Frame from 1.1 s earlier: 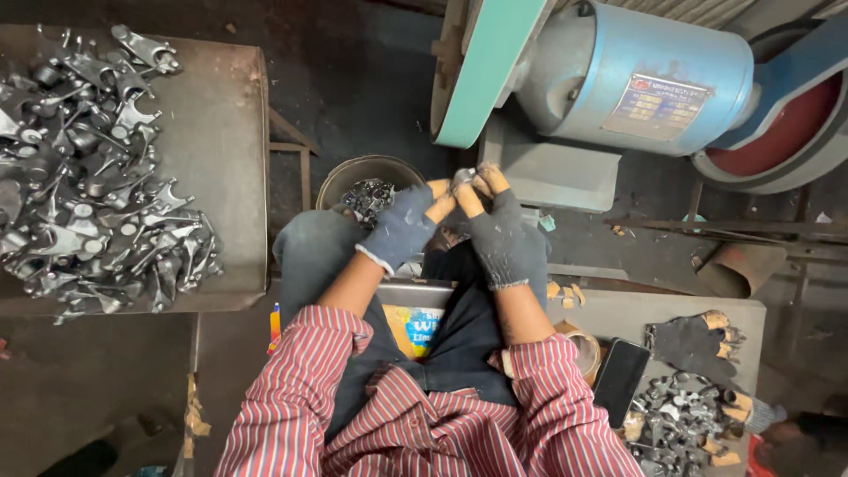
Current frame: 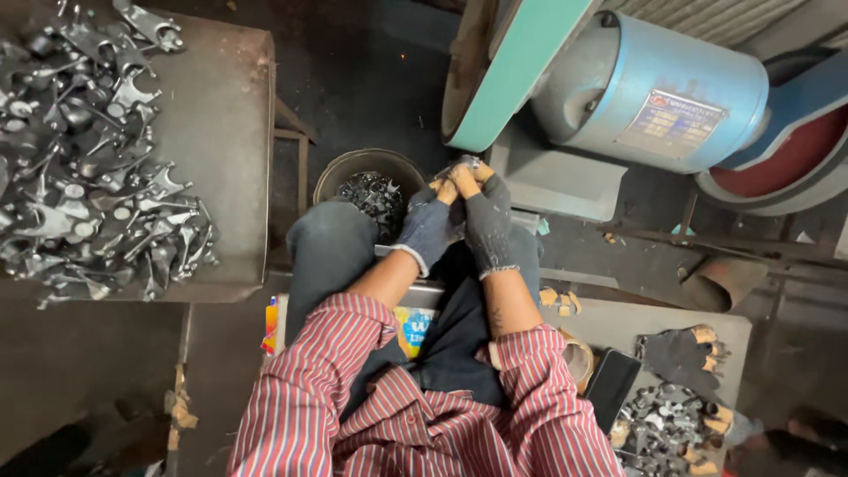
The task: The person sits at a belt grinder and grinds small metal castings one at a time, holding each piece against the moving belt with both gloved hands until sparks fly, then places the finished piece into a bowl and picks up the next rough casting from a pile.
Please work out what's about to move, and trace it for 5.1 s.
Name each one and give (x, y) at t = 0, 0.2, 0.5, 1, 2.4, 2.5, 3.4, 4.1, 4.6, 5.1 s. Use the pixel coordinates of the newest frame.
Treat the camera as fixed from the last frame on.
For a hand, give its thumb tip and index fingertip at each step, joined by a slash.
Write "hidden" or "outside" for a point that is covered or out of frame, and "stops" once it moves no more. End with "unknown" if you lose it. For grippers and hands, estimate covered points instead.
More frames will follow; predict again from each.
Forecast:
small forked metal casting: (462, 166) (449, 155) (457, 152) (475, 160) (452, 219) (455, 232) (455, 173) (459, 157) (488, 152) (398, 227)
left hand: (454, 179)/(462, 173) (446, 168)/(452, 162) (456, 160)/(454, 159) (479, 169)/(476, 161) (471, 252)/(459, 200) (471, 268)/(470, 216) (462, 200)/(468, 178) (460, 167)/(454, 171) (504, 169)/(495, 181) (155, 48)/(151, 43)
right hand: (461, 170)/(450, 179) (456, 159)/(449, 160) (467, 162)/(457, 162) (492, 170)/(480, 164) (460, 224)/(428, 209) (463, 226)/(434, 218) (447, 192)/(446, 186) (466, 167)/(456, 169) (506, 144)/(481, 144) (400, 253)/(401, 232)

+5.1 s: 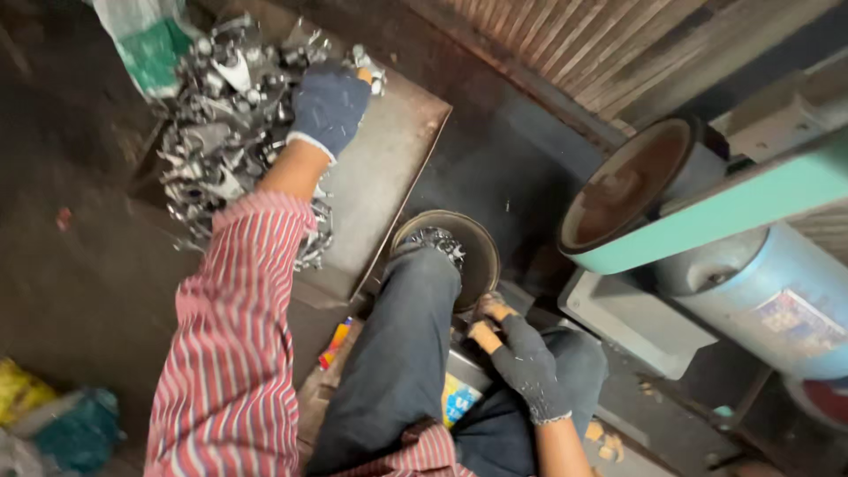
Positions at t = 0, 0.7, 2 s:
small forked metal casting: hidden (543, 293) (562, 291)
left hand: (359, 87)/(358, 82) (531, 306)/(526, 295) (558, 310)/(558, 285)
right hand: (480, 329)/(486, 310) (557, 307)/(530, 297) (583, 303)/(591, 285)

